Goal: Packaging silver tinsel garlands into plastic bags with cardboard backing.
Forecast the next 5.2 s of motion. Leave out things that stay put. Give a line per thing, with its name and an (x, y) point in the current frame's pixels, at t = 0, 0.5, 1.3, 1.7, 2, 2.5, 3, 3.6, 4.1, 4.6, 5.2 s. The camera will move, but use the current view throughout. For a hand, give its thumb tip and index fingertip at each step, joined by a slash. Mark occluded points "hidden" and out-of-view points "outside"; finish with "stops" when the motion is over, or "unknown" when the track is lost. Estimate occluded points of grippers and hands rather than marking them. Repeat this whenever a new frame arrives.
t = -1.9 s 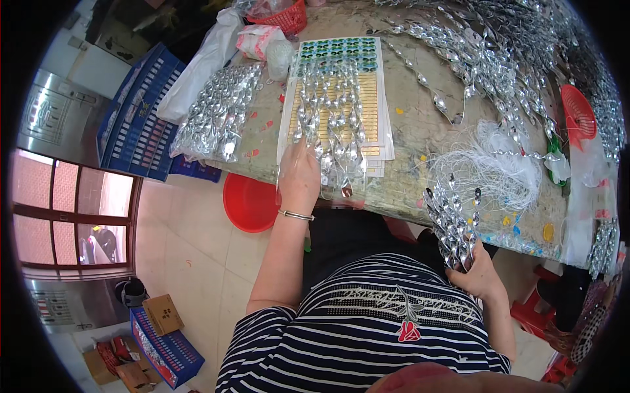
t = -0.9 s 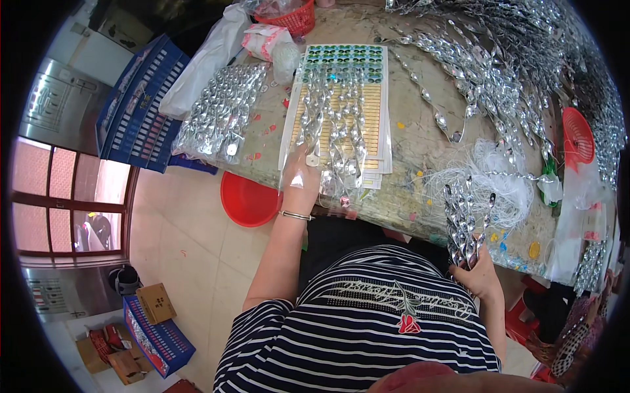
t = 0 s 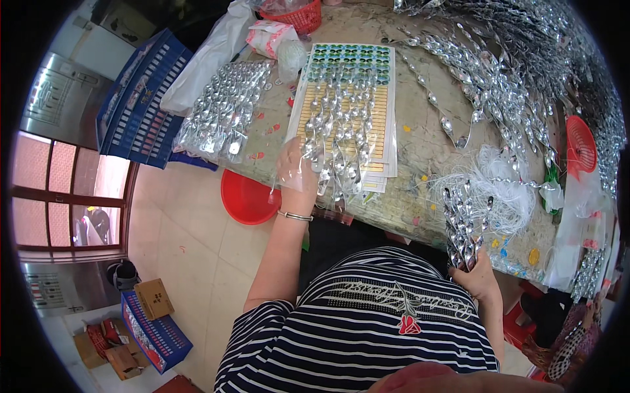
clear plastic bag of silver spirals: (336, 134) (336, 134) (333, 133) (331, 136) (332, 139) (330, 142) (329, 141) (361, 135) (363, 128) (363, 122) (369, 117)
bunch of silver spiral garlands: (464, 230) (462, 231) (462, 229) (461, 230) (466, 232) (469, 233) (466, 235) (490, 232) (449, 248) (422, 239) (411, 225)
left hand: (310, 160)/(301, 142) (322, 168)/(317, 151) (298, 173)/(290, 154) (298, 171)/(296, 153) (304, 181)/(299, 160) (328, 209)/(323, 201) (338, 212)/(341, 208) (404, 202)/(411, 191) (366, 191)/(369, 166) (375, 156)/(374, 151) (388, 159)/(392, 152)
right hand: (452, 271)/(464, 245) (450, 273)/(464, 244) (451, 270)/(463, 244) (452, 272)/(463, 244) (455, 271)/(464, 244) (454, 272)/(465, 248) (451, 276)/(462, 247) (472, 263)/(481, 241) (449, 281)/(453, 256) (433, 272)/(423, 237) (414, 253)/(404, 226)

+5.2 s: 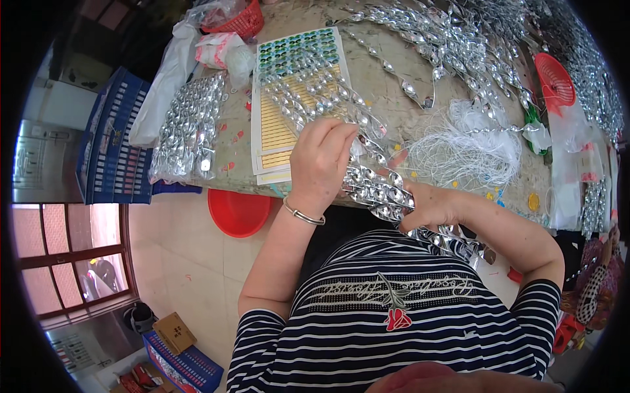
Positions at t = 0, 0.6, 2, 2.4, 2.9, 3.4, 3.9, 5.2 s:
clear plastic bag of silver spirals: (320, 100) (319, 103) (325, 115) (324, 113) (322, 113) (324, 106) (321, 100) (317, 100)
bunch of silver spiral garlands: (394, 198) (395, 179) (415, 195) (415, 205) (398, 187) (392, 188) (397, 205) (395, 200)
left hand: (350, 137)/(351, 129) (343, 137)/(346, 129) (311, 155)/(321, 134) (301, 148)/(302, 130) (336, 147)/(333, 140) (343, 131)/(338, 125) (352, 120)/(351, 111) (349, 119)/(347, 118)
right hand: (403, 227)/(387, 202) (402, 207)/(382, 174) (430, 225)/(411, 188) (435, 237)/(419, 207) (403, 218)/(390, 181) (396, 217)/(384, 184) (409, 233)/(390, 177) (405, 232)/(396, 200)

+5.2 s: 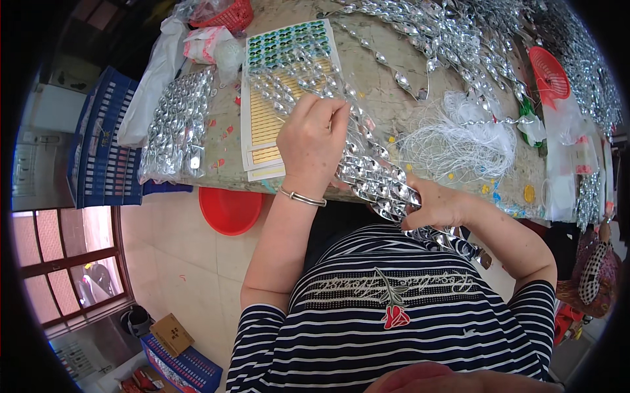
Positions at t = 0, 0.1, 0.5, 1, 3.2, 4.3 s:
clear plastic bag of silver spirals: (310, 90) (314, 90) (321, 97) (316, 98) (327, 109) outside
bunch of silver spiral garlands: (392, 193) (394, 193) (402, 177) (381, 165) (334, 115) hidden
left hand: (343, 110)/(341, 109) (345, 109)/(343, 108) (343, 124)/(340, 120) (366, 116)/(366, 107) (327, 176)/(322, 173) outside
right hand: (403, 225)/(392, 193) (404, 227)/(393, 192) (405, 206)/(388, 172) (381, 191)/(363, 161) (395, 133)/(397, 112) outside

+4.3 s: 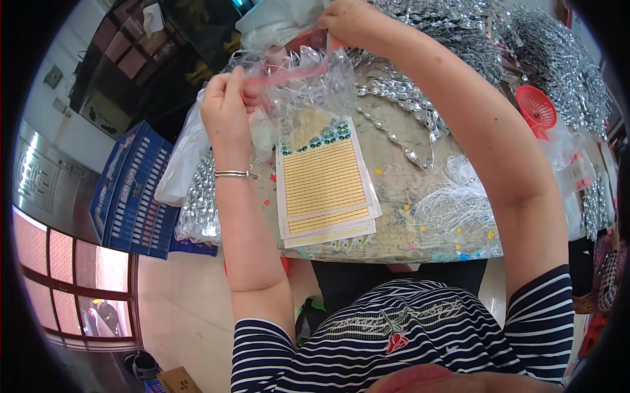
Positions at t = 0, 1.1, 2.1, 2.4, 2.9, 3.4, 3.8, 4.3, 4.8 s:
clear plastic bag of silver spirals: (303, 93) (333, 178) (329, 170) stops
left hand: (239, 70)/(246, 85) (318, 236)/(315, 236) (332, 238)/(334, 248) (337, 235)/(336, 245) (337, 236)/(337, 245) (337, 238)/(336, 247) (340, 238)/(337, 246) (342, 235)/(339, 244) (343, 232)/(343, 242)
right hand: (331, 41)/(334, 35) (376, 244)/(374, 230) (354, 196)/(360, 191) (372, 204)/(377, 200) (381, 221)/(383, 216) (378, 193)/(377, 169) (371, 186)/(370, 176) (374, 185)/(379, 185) (393, 203)/(395, 202)

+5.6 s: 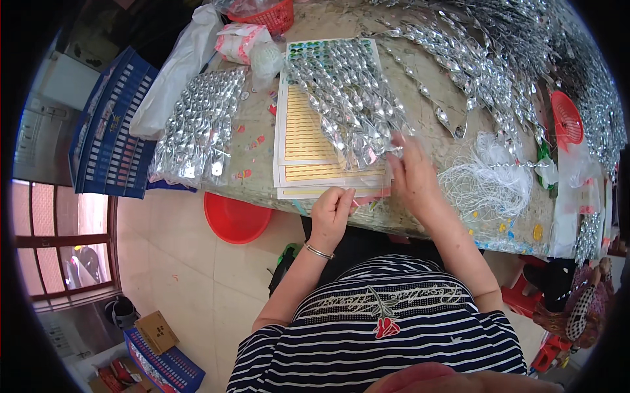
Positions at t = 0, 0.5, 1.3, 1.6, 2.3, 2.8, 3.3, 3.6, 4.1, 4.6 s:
right hand: (394, 156)/(396, 131) (375, 151)/(377, 139) (385, 141)/(380, 129) (370, 148)/(362, 130) (354, 181)/(349, 157) (373, 155)/(364, 130) (383, 186)/(371, 157) (398, 203)/(384, 171) (410, 203)/(397, 172) (387, 193)/(377, 163)

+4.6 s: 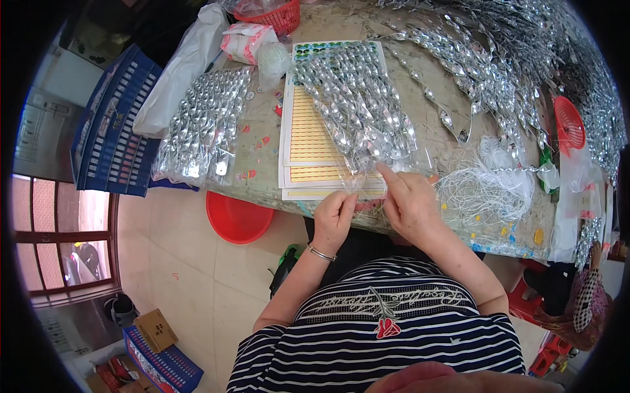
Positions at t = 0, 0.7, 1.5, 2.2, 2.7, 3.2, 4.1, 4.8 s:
left hand: (354, 197)/(351, 205) (353, 198)/(350, 208) (355, 198)/(349, 208) (346, 194)/(348, 204) (341, 194)/(344, 205) (326, 195)/(332, 208) (360, 227)/(363, 232) (383, 175)/(384, 168)
right hand: (392, 194)/(382, 165) (374, 164)/(363, 141) (372, 165)/(367, 152) (358, 177)/(355, 172) (377, 178)/(371, 171) (369, 208)/(355, 190) (427, 203)/(428, 178) (413, 180)/(408, 173)

